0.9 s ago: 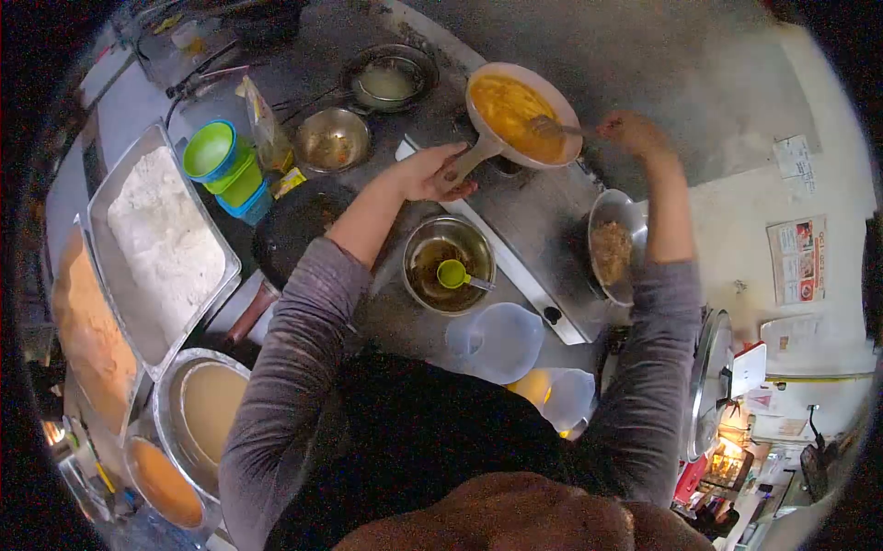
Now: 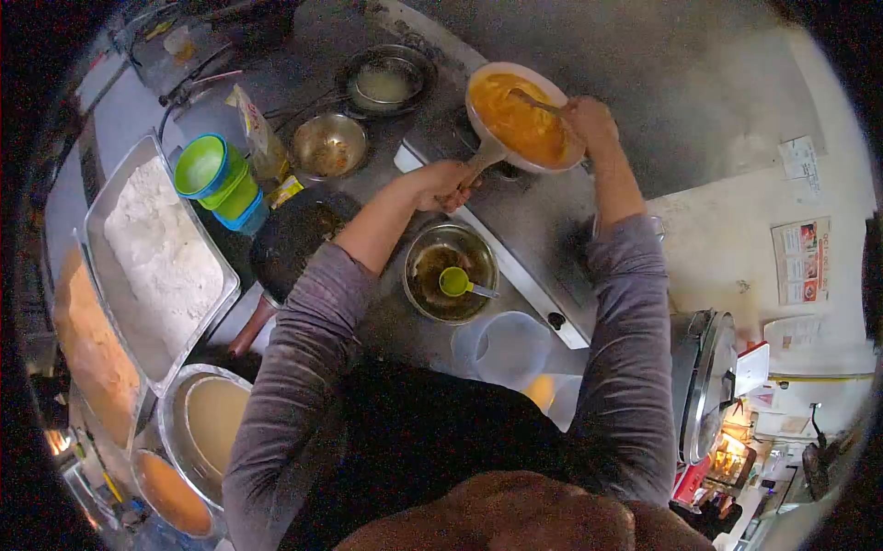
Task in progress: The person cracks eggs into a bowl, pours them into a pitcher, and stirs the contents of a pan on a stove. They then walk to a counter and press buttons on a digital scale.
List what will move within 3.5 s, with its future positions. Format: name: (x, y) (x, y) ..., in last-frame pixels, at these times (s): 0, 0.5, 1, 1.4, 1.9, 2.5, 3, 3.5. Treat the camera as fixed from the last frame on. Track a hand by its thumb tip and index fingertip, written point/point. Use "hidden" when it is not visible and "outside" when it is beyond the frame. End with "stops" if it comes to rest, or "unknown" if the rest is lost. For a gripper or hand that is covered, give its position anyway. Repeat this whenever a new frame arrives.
light pink frying pan: (523, 118) (524, 119) (524, 117) (524, 116) (547, 166) hidden hidden hidden
spatula: (541, 105) (585, 152) (584, 130) (564, 106) (552, 147) hidden hidden hidden
left hand: (475, 166)/(476, 185) (475, 165)/(478, 182) (479, 162)/(478, 180) (477, 172)/(475, 183) (476, 215)/(437, 176) outside/(383, 546) outside outside
right hand: (564, 117)/(569, 112) (626, 143)/(627, 136) (607, 140)/(608, 135) (603, 121)/(598, 115) (586, 158)/(587, 149) outside outside outside

